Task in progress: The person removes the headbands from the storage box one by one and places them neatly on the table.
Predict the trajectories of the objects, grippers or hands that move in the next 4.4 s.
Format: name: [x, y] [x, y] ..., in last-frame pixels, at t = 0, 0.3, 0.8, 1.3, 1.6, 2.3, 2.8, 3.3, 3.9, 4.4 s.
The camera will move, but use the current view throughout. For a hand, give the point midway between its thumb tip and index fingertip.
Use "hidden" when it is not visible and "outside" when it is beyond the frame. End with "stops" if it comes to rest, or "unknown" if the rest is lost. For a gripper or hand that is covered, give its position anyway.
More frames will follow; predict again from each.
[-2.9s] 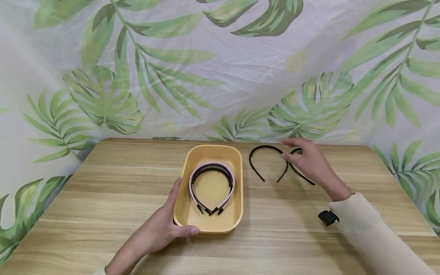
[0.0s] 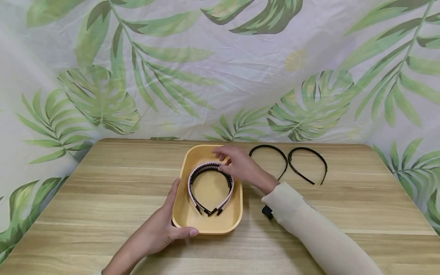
pink toothed headband with black tips: [211, 185] [211, 185] [211, 185] [211, 184] [211, 184] [211, 184] [211, 183] [212, 179] [227, 169] [246, 167]
right hand: [208, 159] [206, 159] [207, 161] [207, 162] [207, 162] [207, 164] [207, 162] [208, 157] [222, 148] [237, 145]

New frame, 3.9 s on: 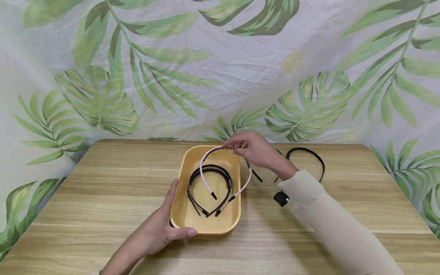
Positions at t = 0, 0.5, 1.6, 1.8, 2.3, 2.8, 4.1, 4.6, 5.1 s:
pink toothed headband with black tips: [225, 170] [244, 167] [288, 165] [297, 165] [308, 167] [320, 167] [342, 168] [345, 168] [346, 168]
right hand: [220, 149] [235, 145] [275, 142] [283, 143] [294, 145] [305, 146] [328, 150] [331, 152] [333, 152]

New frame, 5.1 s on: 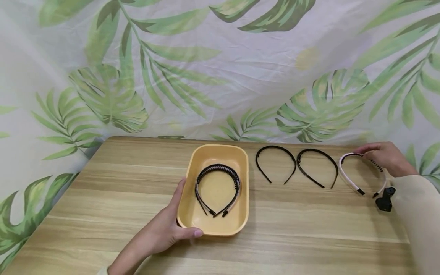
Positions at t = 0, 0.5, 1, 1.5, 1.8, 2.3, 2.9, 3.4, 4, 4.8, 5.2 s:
right hand: [348, 155] [349, 154] [349, 153] [349, 153] [349, 151] [348, 150] [340, 149] [325, 147] [307, 149] [278, 157] [262, 159]

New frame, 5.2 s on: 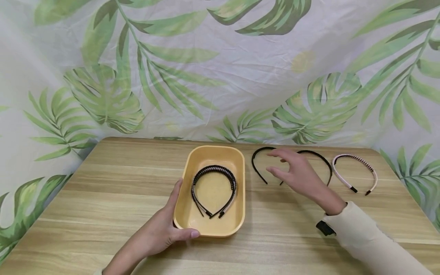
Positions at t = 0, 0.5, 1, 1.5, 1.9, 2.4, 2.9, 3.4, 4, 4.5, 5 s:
right hand: [258, 160] [237, 164] [225, 165] [213, 164] [209, 160] [207, 163] stops

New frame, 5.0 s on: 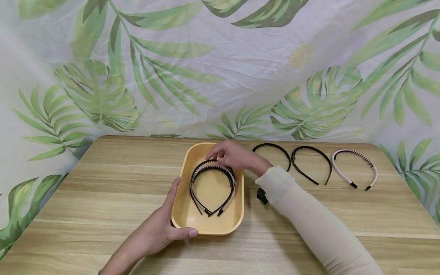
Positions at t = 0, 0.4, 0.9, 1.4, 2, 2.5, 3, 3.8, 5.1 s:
thin black toothed headband: [212, 183] [212, 181] [214, 174] [225, 171] [245, 168] [259, 174] [272, 182] [276, 197] [277, 204]
right hand: [204, 161] [205, 159] [207, 153] [218, 148] [238, 144] [251, 149] [262, 157] [265, 173] [266, 182]

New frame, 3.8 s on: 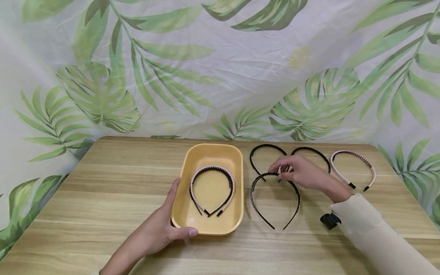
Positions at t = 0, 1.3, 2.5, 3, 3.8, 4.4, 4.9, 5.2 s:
thin black toothed headband: [275, 197] [276, 204] stops
right hand: [265, 173] [265, 182] [265, 183] [264, 183] [265, 178] [261, 172] [250, 167] [241, 168]

